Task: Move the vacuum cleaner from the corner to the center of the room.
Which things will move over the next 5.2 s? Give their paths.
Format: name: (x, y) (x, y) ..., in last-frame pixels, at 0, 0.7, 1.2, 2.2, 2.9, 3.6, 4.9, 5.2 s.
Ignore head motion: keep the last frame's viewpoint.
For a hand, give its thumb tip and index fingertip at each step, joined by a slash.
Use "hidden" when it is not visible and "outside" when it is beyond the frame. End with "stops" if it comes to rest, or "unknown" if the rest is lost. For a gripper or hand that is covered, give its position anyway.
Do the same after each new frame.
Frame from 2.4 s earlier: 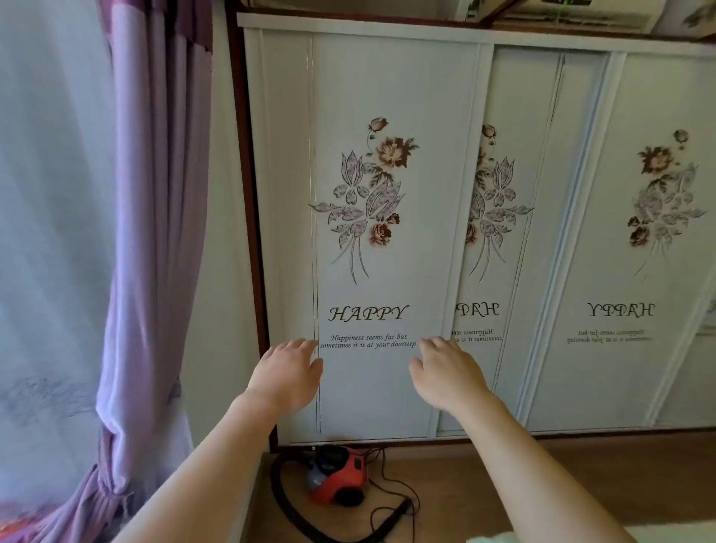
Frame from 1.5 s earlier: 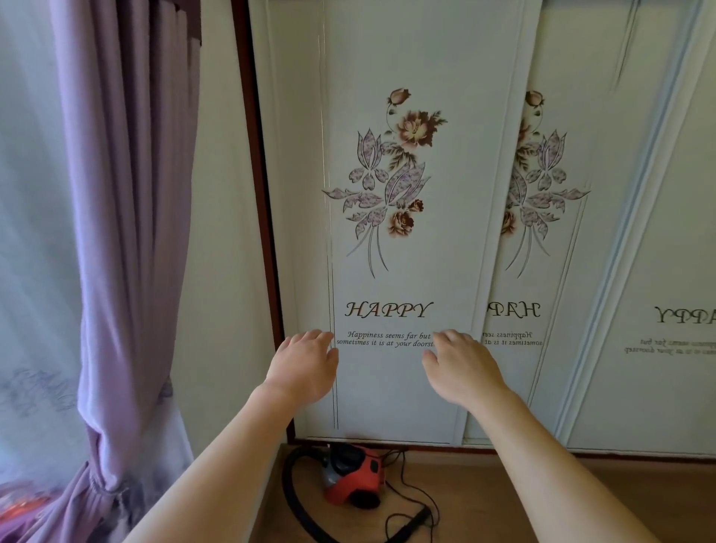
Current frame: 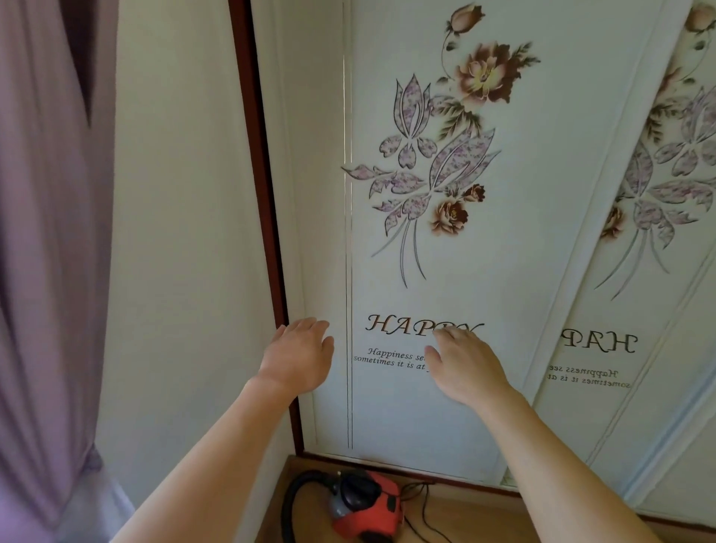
left hand: (325, 336)/(323, 324) (366, 322)/(356, 316) (329, 337)/(325, 341) (324, 327)/(306, 328) (314, 377)/(295, 382) (327, 467)/(317, 479) outside outside
right hand: (432, 345)/(438, 337) (436, 316)/(436, 315) (391, 331)/(391, 325) (366, 307)/(358, 308) (348, 343)/(338, 344) (352, 419)/(343, 419) (356, 481)/(357, 480) (356, 480)/(360, 483)

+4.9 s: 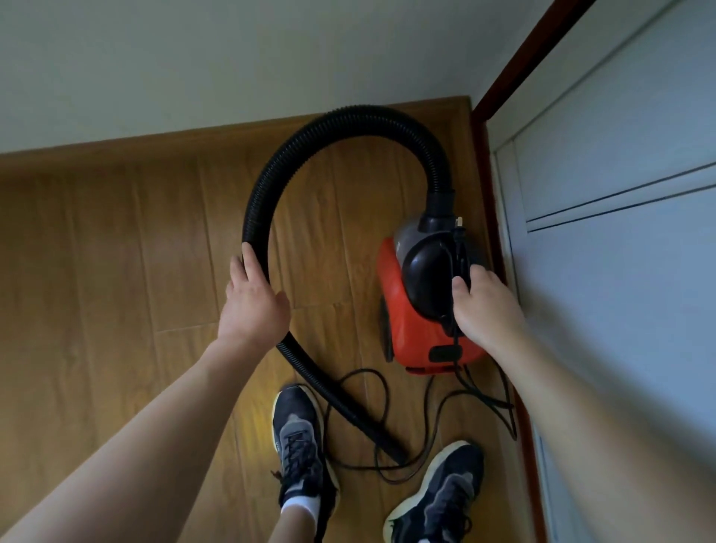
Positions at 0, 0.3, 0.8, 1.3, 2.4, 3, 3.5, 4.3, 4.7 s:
red and black vacuum cleaner with hose: (427, 298) (428, 298) (427, 299) (435, 302) (507, 348) hidden hidden hidden hidden
left hand: (279, 294)/(247, 241) (279, 281)/(236, 238) (287, 286)/(261, 261) (283, 282)/(249, 247) unknown
right hand: (458, 273)/(463, 271) (461, 271)/(459, 283) (461, 273)/(447, 276) (468, 278)/(451, 282) unknown

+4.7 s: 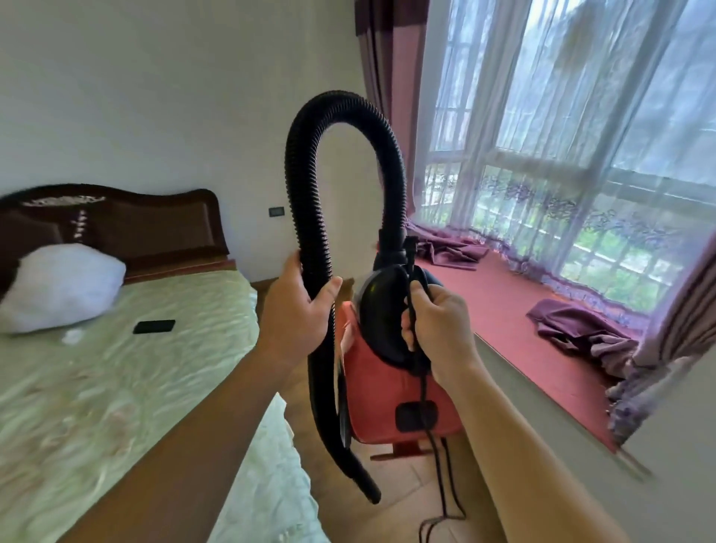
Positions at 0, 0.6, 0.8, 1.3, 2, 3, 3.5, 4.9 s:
red and black vacuum cleaner with hose: (394, 358) (179, 375) (121, 392) outside hidden hidden hidden hidden
black power plug with cord: (411, 246) (155, 249) (72, 263) outside hidden hidden hidden hidden
left hand: (338, 273)/(318, 255) (63, 311)/(32, 295) outside outside unknown
right hand: (415, 282)/(407, 304) (176, 283)/(171, 309) (102, 298)/(99, 327) outside unknown

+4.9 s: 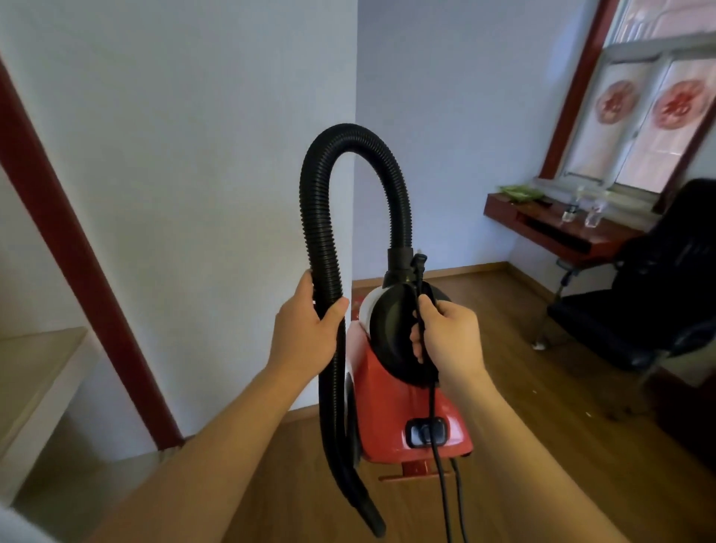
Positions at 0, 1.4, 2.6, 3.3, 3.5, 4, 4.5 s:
red and black vacuum cleaner with hose: (404, 378) (578, 271) (606, 215) (544, 209) (535, 211) (516, 223) (500, 254)
black power plug with cord: (420, 264) (610, 214) (613, 177) (541, 184) (530, 187) (507, 205) (488, 244)
left hand: (343, 296)/(332, 270) (554, 220)/(549, 211) (586, 186)/(579, 182) (524, 187)/(521, 185) (515, 190)/(511, 190) (497, 210)/(494, 209) (481, 242)/(478, 241)
right hand: (423, 300)/(413, 322) (606, 233)/(593, 248) (614, 191)/(610, 199) (544, 194)/(543, 200) (533, 197)/(533, 203) (511, 213)/(512, 217) (494, 248)/(495, 255)

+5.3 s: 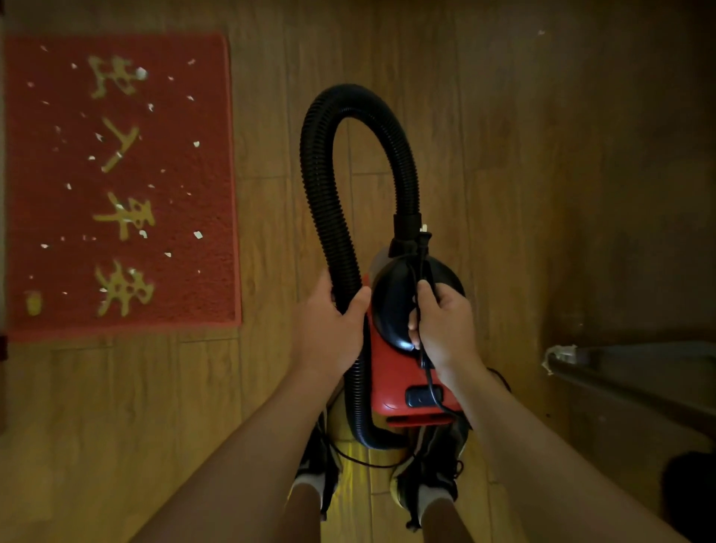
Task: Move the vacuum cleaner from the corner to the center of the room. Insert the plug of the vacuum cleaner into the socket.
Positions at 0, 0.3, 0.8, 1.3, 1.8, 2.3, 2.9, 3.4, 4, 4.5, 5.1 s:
red and black vacuum cleaner with hose: (409, 338) (402, 330) (397, 324) (394, 321) (395, 321) (396, 322) (396, 326) (396, 336) (411, 355) (438, 391) (438, 391)
black power plug with cord: (424, 240) (417, 244) (411, 252) (412, 265) (416, 266) (414, 266) (412, 271) (424, 288) (462, 315) (535, 333) outside
left hand: (364, 285)/(362, 278) (361, 275)/(359, 269) (359, 283)/(355, 269) (346, 291)/(337, 273) (343, 294)/(333, 271) (343, 294)/(330, 270) (334, 301)/(319, 276) (329, 313)/(316, 282) (370, 364)/(322, 322) (482, 462)/(488, 450) (565, 525)/(573, 497)
right hand: (423, 284)/(412, 307) (416, 281)/(406, 300) (409, 287)/(401, 301) (407, 304)/(400, 319) (409, 303)/(405, 304) (408, 280)/(408, 278) (413, 279)/(406, 287) (418, 299)/(416, 294) (455, 330)/(447, 325) (531, 359)/(529, 370) outside

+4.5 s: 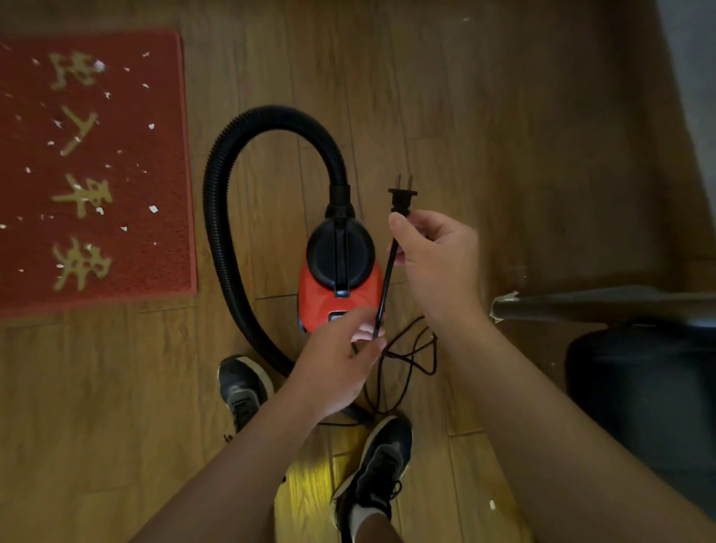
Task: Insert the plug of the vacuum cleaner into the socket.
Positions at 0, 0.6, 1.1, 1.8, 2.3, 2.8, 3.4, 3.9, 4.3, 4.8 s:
black power plug with cord: (402, 198) (521, 131) hidden hidden hidden hidden hidden hidden hidden hidden
left hand: (380, 336)/(387, 327) (411, 327)/(422, 309) (380, 387)/(457, 443) unknown
right hand: (394, 214)/(389, 218) (511, 154)/(493, 168) unknown

